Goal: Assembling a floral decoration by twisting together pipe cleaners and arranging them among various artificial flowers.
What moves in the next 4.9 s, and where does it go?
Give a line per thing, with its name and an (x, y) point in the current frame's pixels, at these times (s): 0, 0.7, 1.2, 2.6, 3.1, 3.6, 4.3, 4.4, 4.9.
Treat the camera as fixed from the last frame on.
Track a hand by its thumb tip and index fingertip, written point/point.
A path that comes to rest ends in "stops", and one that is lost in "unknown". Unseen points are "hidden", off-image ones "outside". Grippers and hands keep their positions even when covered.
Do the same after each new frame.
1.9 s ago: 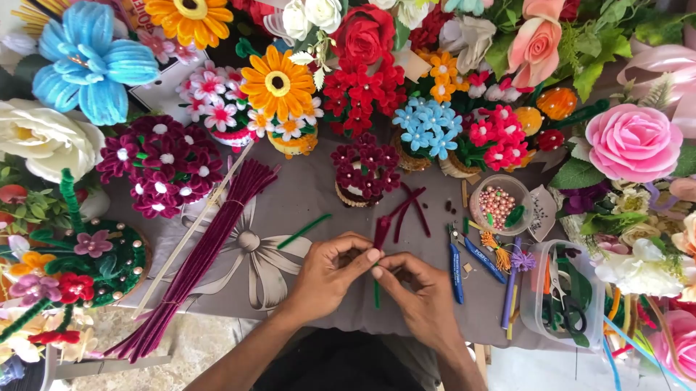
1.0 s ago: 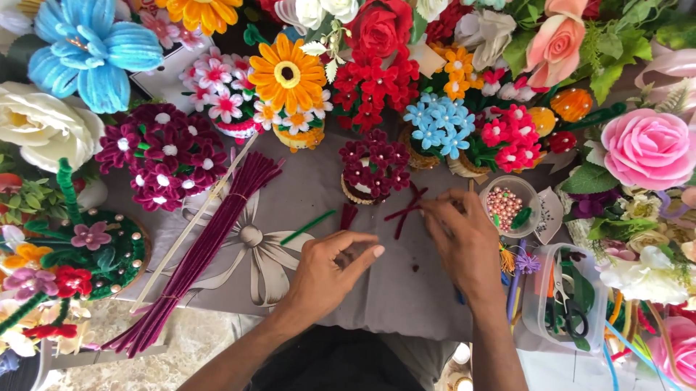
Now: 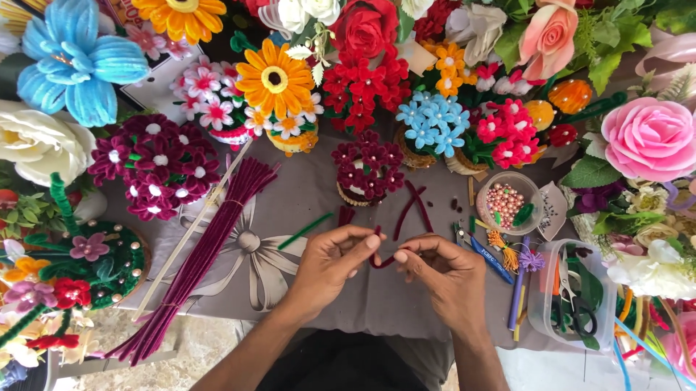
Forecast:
short maroon pipe cleaner: (380, 262) (388, 265) (388, 268) (386, 268) (388, 263) (388, 259) (373, 241) (376, 240) hidden
short maroon pipe cleaner: (421, 207) (421, 207) (421, 207) (421, 207) (421, 207) (421, 207) (419, 203) (420, 203) (400, 253)
left hand: (376, 241)/(387, 241) (391, 259)/(402, 259) (394, 265)/(401, 268) (384, 260)/(402, 271) (379, 267)/(390, 270) (379, 267)/(389, 267) (373, 249)/(371, 234) (383, 251)/(379, 234) (402, 249)/(404, 237)
right hand: (399, 255)/(399, 252) (399, 252)/(399, 253) (398, 256)/(398, 256) (403, 258)/(400, 256) (400, 259)/(395, 257) (399, 255)/(395, 253) (424, 219)/(430, 217) (425, 218)/(433, 222) (402, 265)/(410, 268)

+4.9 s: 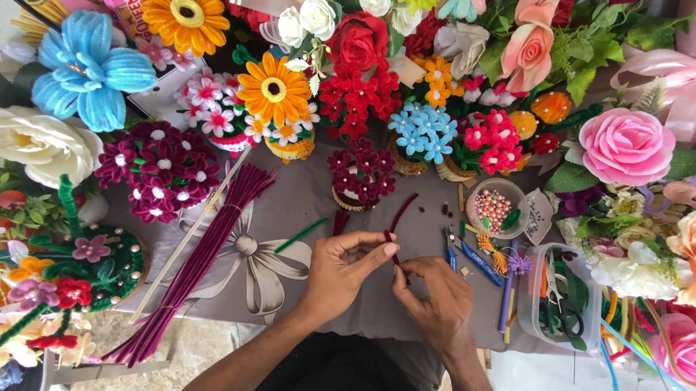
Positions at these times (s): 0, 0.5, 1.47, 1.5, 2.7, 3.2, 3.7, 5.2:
short maroon pipe cleaner: (393, 253) (381, 257) (374, 264) (374, 263) (364, 248) (367, 258) (378, 254) (384, 251)
left hand: (394, 250)/(397, 239) (379, 244)/(385, 235) (368, 245)/(374, 235) (368, 244)/(374, 234) (356, 235)/(361, 233) (361, 241)/(369, 238) (376, 253)/(385, 244) (379, 256)/(387, 251)
right hand: (395, 266)/(402, 269) (386, 274)/(386, 270) (380, 277)/(378, 279) (380, 277)/(378, 278) (375, 266)/(373, 263) (389, 260)/(388, 246) (388, 254)/(396, 235) (389, 257)/(389, 239)

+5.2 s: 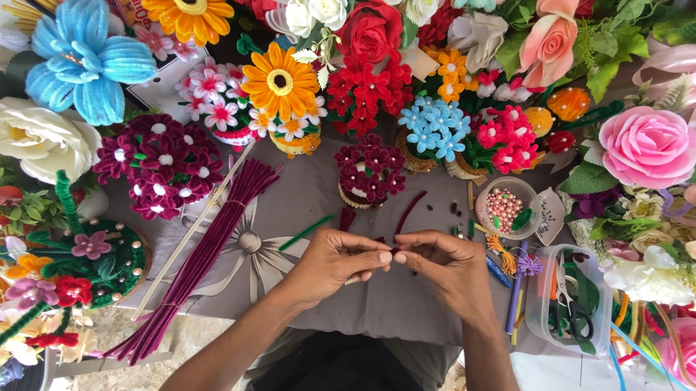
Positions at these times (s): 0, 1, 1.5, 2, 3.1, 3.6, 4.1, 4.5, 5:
short maroon pipe cleaner: (394, 253) (387, 266) (388, 264) (385, 252) hidden hidden hidden hidden hidden
short maroon pipe cleaner: (407, 212) (407, 212) (407, 212) (407, 212) (416, 219) (379, 261) (391, 250) (397, 238) (403, 234)
left hand: (388, 257)/(395, 251) (382, 270)/(388, 266) (383, 270)/(391, 261) (379, 264)/(384, 250) (384, 256)/(387, 239) (379, 245)/(384, 242) (389, 242)/(395, 234) (395, 232)/(400, 230) (397, 241)/(402, 238)
right hand: (398, 258)/(397, 239) (393, 271)/(385, 265) (394, 267)/(390, 263) (396, 255)/(392, 251) (431, 225)/(422, 223) (391, 279)/(384, 277) (408, 245)/(405, 233) (406, 239)/(411, 213) (407, 239)/(413, 216)

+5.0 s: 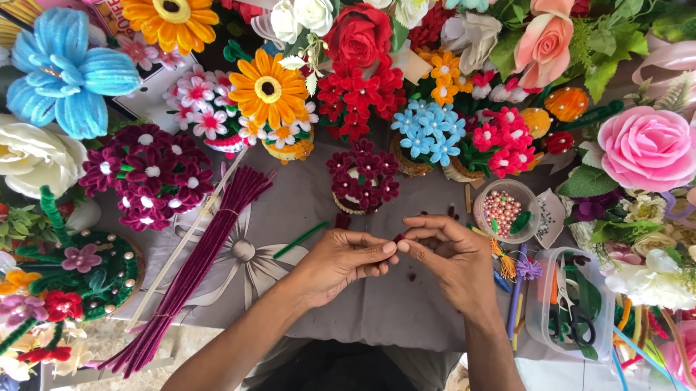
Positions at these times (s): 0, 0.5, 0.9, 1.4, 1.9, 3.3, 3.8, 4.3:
short maroon pipe cleaner: (397, 241) (398, 250) (396, 256) (386, 254) (390, 250) stops
left hand: (392, 248)/(397, 244) (393, 257)/(397, 257) (393, 264)/(392, 262) (387, 267)/(387, 249) (377, 262)/(390, 253) (390, 259)/(393, 247) (389, 256)/(392, 245) (390, 257)/(393, 250)
right hand: (401, 247)/(407, 222) (401, 253)/(402, 234) (400, 261)/(397, 252) (400, 254)/(398, 251) stops

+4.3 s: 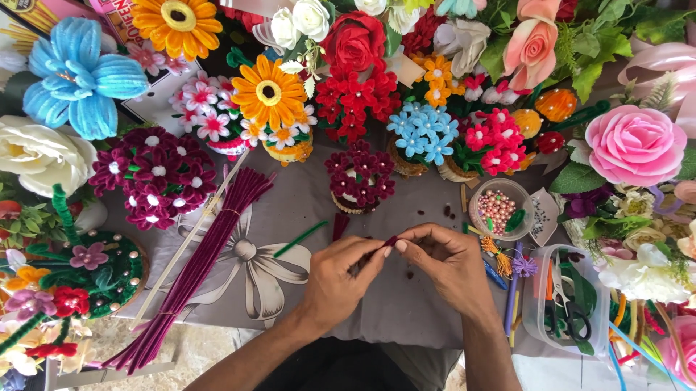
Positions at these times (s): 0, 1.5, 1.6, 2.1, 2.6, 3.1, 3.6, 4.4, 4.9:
short maroon pipe cleaner: (389, 243) (374, 283) (372, 282) (370, 291) (395, 228) (393, 222) (393, 222) (393, 222) (405, 223)
short green pipe cleaner: (299, 239) (299, 239) (299, 239) (299, 239) (306, 232) (330, 261) (366, 273) (398, 271) (429, 299)
left hand: (386, 252)/(389, 245) (375, 290)/(379, 282) (372, 288)/(376, 279) (367, 301)/(370, 292) (314, 237)/(307, 223) (342, 260)/(344, 251) (361, 283)/(364, 276) (395, 283)/(396, 282) (384, 237)/(395, 229)
right hand: (400, 245)/(395, 242) (385, 282)/(378, 284) (383, 281)/(376, 282) (377, 289)/(375, 295) (413, 237)/(411, 235) (360, 269)/(356, 244) (374, 273)/(373, 271) (400, 274)/(394, 276) (435, 274)/(430, 276)

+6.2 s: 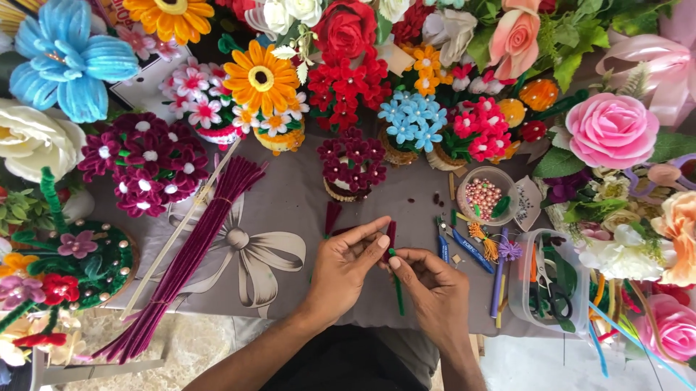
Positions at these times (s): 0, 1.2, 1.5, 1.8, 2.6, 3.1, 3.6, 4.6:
short maroon pipe cleaner: (390, 235) (394, 233) (385, 229) (385, 230) (392, 239) (389, 236) (399, 235) (413, 224)
short green pipe cleaner: (398, 285) (415, 285) (410, 277) (407, 276) (406, 275) (403, 275) (418, 273) (427, 269)
left hand: (387, 241)/(390, 218) (401, 242)/(401, 235) (386, 226)/(386, 230) (385, 226)/(385, 229) (395, 235)/(394, 238) (392, 233)/(389, 241) (372, 233)/(374, 240) (379, 250)/(381, 255)
right hand: (393, 263)/(390, 255) (402, 254)/(399, 260) (402, 259)/(399, 250) (402, 257)/(402, 245) (399, 259)/(398, 253) (396, 264)/(399, 251) (410, 258)/(407, 256) (420, 245)/(419, 247)

